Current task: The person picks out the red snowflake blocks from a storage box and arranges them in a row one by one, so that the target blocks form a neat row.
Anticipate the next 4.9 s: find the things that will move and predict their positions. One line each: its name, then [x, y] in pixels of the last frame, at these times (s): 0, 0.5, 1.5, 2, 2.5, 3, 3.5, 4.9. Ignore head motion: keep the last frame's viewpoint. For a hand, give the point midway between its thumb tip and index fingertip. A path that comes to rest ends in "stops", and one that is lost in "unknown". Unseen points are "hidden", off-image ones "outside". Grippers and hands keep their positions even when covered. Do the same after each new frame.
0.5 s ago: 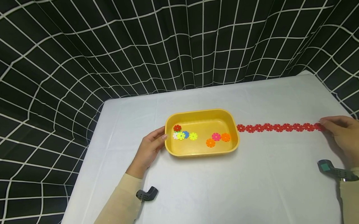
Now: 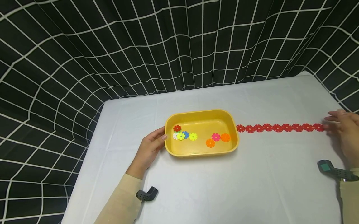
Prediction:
right hand: [334, 113] [332, 107] [284, 101] [253, 104] [220, 111] [195, 112] [180, 109] [181, 131]

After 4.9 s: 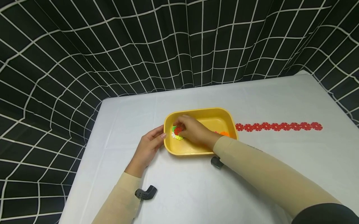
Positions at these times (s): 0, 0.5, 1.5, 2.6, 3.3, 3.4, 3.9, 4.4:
red snowflake block: [179, 130] [177, 126] [182, 119] [216, 114] [249, 110] [253, 110] [272, 113] [296, 111]
right hand: [180, 130] [180, 126] [185, 117] [220, 111] [253, 107] [257, 107] [276, 110] [298, 107]

